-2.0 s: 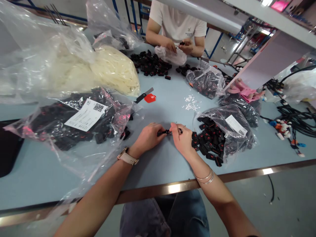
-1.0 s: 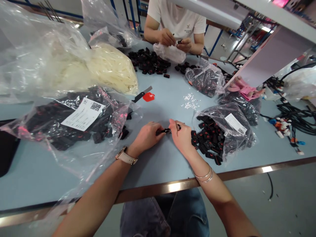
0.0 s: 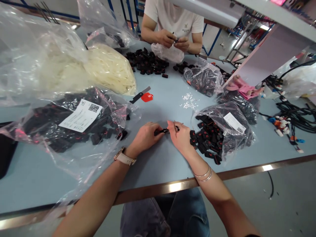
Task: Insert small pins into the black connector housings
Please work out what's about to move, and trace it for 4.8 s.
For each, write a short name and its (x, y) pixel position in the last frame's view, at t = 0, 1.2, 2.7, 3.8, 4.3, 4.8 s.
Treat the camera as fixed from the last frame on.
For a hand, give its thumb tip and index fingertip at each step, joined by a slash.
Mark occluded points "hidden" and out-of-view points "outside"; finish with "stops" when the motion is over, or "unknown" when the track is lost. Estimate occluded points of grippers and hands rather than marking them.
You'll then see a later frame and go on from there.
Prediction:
black connector housing: (159, 131) (160, 131) (131, 121) stops
black connector housing: hidden hidden (178, 132) (169, 132) stops
small pen-like insertion tool: (173, 129) (173, 130) (182, 130) (184, 103) (184, 104) (181, 106)
left hand: (162, 133)/(160, 134) (162, 133)/(160, 134) (162, 128)/(163, 125) (165, 133)/(166, 133) stops
right hand: (169, 123)/(167, 129) (171, 122)/(168, 130) (178, 134)/(179, 132) (183, 104)/(182, 104) (182, 105)/(182, 106) (180, 108)/(179, 110)

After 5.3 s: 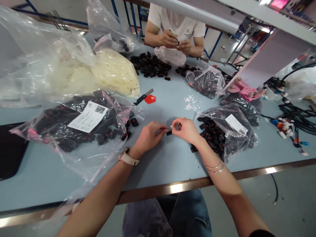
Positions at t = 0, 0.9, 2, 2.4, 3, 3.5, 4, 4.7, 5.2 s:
black connector housing: (168, 133) (162, 131) (165, 134) (165, 134) (163, 133) (163, 132) (166, 132) (163, 132) (163, 132)
small pen-like insertion tool: (178, 126) (177, 130) (176, 133) (174, 134) (175, 134) (174, 134) (183, 127) (179, 130) (179, 130)
right hand: (173, 128)/(172, 128) (167, 128)/(165, 128) (176, 132)/(172, 133) (177, 133)/(173, 135) (173, 132)/(170, 132) (171, 133)/(169, 134) (174, 124)/(172, 124) (177, 122)/(172, 130) (176, 122)/(172, 131)

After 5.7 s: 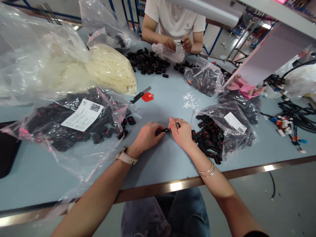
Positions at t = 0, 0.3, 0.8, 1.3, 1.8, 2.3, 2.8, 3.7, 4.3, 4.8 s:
black connector housing: (161, 131) (161, 131) (161, 130) (161, 131) (161, 131) (161, 131) (143, 119) (140, 121) stops
black connector housing: hidden hidden hidden hidden hidden hidden hidden (188, 130) (165, 128) (163, 128)
small pen-like insertion tool: (175, 127) (177, 127) (175, 128) (174, 128) (176, 129) (174, 128) (186, 124) (190, 123) (179, 126) (176, 127)
left hand: (163, 132)/(163, 133) (163, 133)/(163, 133) (163, 133)/(163, 133) (163, 133)/(163, 133) (163, 132)/(163, 133) (163, 132)/(163, 133) (143, 120)/(145, 117) (161, 127)/(162, 127) (166, 131)/(164, 127) (163, 129)/(164, 128)
right hand: (170, 119)/(167, 128) (174, 119)/(170, 128) (173, 120)/(169, 129) (170, 120)/(167, 130) (174, 120)/(170, 129) (171, 121)/(168, 130) (186, 115)/(180, 125) (184, 128)/(185, 124) (168, 132)/(169, 126) (170, 130)/(168, 124)

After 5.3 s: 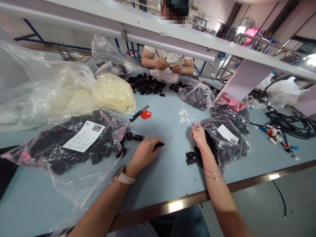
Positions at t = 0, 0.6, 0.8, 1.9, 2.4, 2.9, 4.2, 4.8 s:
small pen-like insertion tool: (197, 128) (195, 118) (195, 116) (170, 140) (173, 143) (177, 144) (174, 143) (167, 148)
right hand: (193, 127)/(195, 121) (194, 113)/(194, 111) (195, 119)/(195, 117) (171, 142)/(168, 143) (171, 144)/(170, 144) (174, 144)/(172, 145) (168, 144)/(164, 142) (165, 147)/(159, 140)

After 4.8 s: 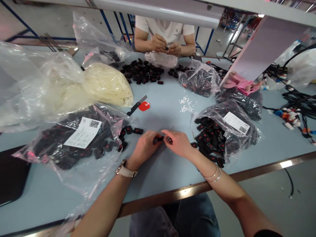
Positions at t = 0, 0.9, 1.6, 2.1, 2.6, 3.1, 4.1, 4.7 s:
small pen-like insertion tool: (169, 140) (169, 142) (175, 134) (173, 137) (171, 138) (166, 141) (180, 134) (172, 137)
right hand: (166, 139)/(160, 132) (165, 139)/(158, 135) (169, 132)/(164, 132) (167, 137)/(162, 137) (166, 138)/(160, 133) (166, 139)/(159, 136) (172, 131)/(166, 129) (167, 134)/(168, 137)

